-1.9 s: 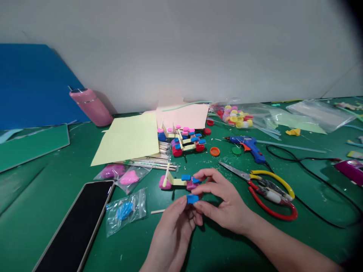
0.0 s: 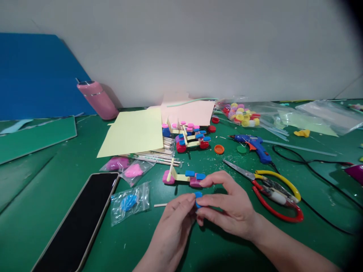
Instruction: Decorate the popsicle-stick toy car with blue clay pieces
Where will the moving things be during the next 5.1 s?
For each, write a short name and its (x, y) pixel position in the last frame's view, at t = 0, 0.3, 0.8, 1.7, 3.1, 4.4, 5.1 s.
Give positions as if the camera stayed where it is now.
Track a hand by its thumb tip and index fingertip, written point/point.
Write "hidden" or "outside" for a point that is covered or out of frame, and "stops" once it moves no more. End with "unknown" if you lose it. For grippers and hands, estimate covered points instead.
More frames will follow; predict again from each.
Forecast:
small blue clay piece: (199, 199) (199, 198) (199, 202) (198, 197) (199, 194) (196, 196) (195, 192)
left hand: (196, 196)/(201, 204) (196, 197)/(202, 208) (197, 197)/(204, 203) (196, 195)/(203, 200) (202, 205)/(204, 193) (197, 196)/(198, 190) (193, 191)/(198, 194)
right hand: (203, 210)/(198, 207) (203, 209)/(199, 208) (201, 211)/(197, 199) (204, 212)/(197, 191) (204, 197)/(195, 191) (203, 194)/(198, 189) (206, 196)/(193, 184)

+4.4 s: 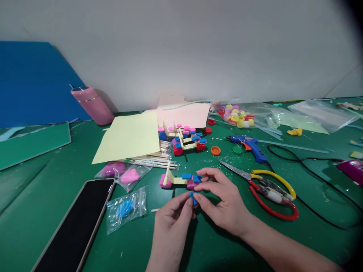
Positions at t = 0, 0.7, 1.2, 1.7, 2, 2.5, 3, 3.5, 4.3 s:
left hand: (194, 199)/(195, 193) (190, 195)/(195, 197) (192, 196)/(196, 196) (192, 196)/(198, 195) (197, 201)/(200, 196) (194, 200)/(197, 192) (192, 208)/(197, 190) (194, 205)/(199, 190) (189, 200)/(193, 187)
right hand: (199, 197)/(194, 191) (203, 198)/(189, 187) (203, 200)/(191, 189) (196, 214)/(187, 190) (196, 213)/(187, 195) (197, 213)/(190, 189) (200, 207)/(191, 196) (199, 201)/(192, 198) (200, 198)/(193, 194)

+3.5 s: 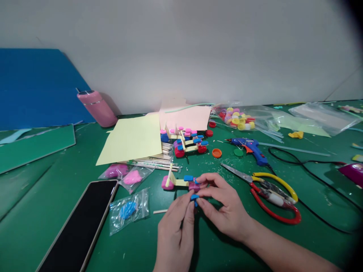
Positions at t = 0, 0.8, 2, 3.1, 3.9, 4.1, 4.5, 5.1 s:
small blue clay piece: (195, 199) (196, 198) (196, 202) (197, 206) (196, 202) (195, 200) stops
left hand: (196, 207)/(201, 191) (191, 201)/(195, 188) (192, 198)/(202, 207) (198, 198)/(209, 207) (195, 197)/(206, 207) (191, 196)/(201, 201) stops
right hand: (201, 203)/(194, 199) (202, 199)/(195, 195) (202, 206)/(193, 195) (201, 199)/(194, 199) (202, 198)/(192, 191) (203, 202)/(195, 191) (199, 202)/(191, 199) (199, 201)/(193, 200)

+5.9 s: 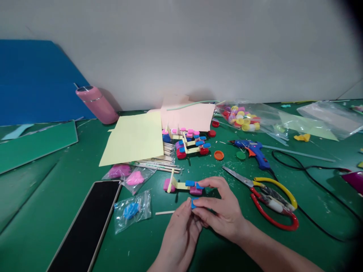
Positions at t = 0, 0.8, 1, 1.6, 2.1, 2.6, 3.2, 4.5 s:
left hand: (194, 200)/(200, 202) (193, 200)/(200, 203) (194, 200)/(201, 202) (192, 201)/(199, 201) (192, 201)/(200, 202) (191, 201)/(202, 204) (193, 204)/(204, 207) (204, 210)/(201, 195)
right hand: (200, 206)/(193, 206) (202, 209)/(195, 208) (201, 209)/(194, 207) (200, 211)/(195, 206) (203, 209)/(197, 210) (207, 204)/(201, 193) (205, 206)/(199, 204) (204, 199)/(200, 198)

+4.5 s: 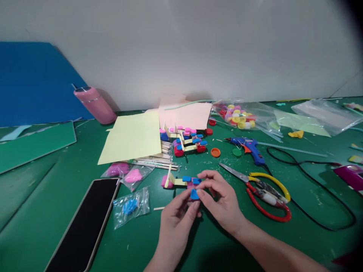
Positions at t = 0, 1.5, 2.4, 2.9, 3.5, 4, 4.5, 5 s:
left hand: (199, 203)/(197, 190) (191, 199)/(198, 201) (189, 194)/(196, 187) (193, 199)/(192, 186) (194, 201)/(194, 192) (194, 199)/(194, 193) (194, 199)/(204, 202) (205, 208)/(207, 208)
right hand: (200, 192)/(196, 192) (198, 209)/(192, 207) (202, 196)/(200, 192) (198, 195)/(196, 196) (197, 197)/(194, 199) (199, 198)/(195, 192) (200, 192)/(194, 191) (201, 193)/(194, 193)

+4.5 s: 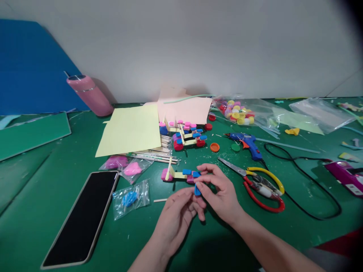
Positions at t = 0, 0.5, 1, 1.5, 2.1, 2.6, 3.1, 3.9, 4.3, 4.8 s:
small blue clay piece: (197, 190) (199, 191) (200, 193) (194, 191) (194, 192) (193, 193) (192, 191) (194, 193) (192, 192) (190, 188)
left hand: (194, 191)/(203, 194) (204, 200)/(207, 200) (197, 193)/(209, 203) (192, 191)/(202, 199) (192, 192)/(201, 195) (191, 191)/(198, 193) (189, 189)/(197, 191) (190, 190)/(197, 189) (192, 189)/(195, 188) (193, 193)/(193, 184)
right hand: (200, 185)/(194, 183) (201, 185)/(194, 185) (201, 187)/(194, 183) (203, 197)/(199, 190) (200, 199)/(195, 198) (199, 199)/(194, 193) (199, 200)/(193, 198) (198, 200)/(191, 187) (196, 202)/(190, 182) (199, 194)/(194, 188)

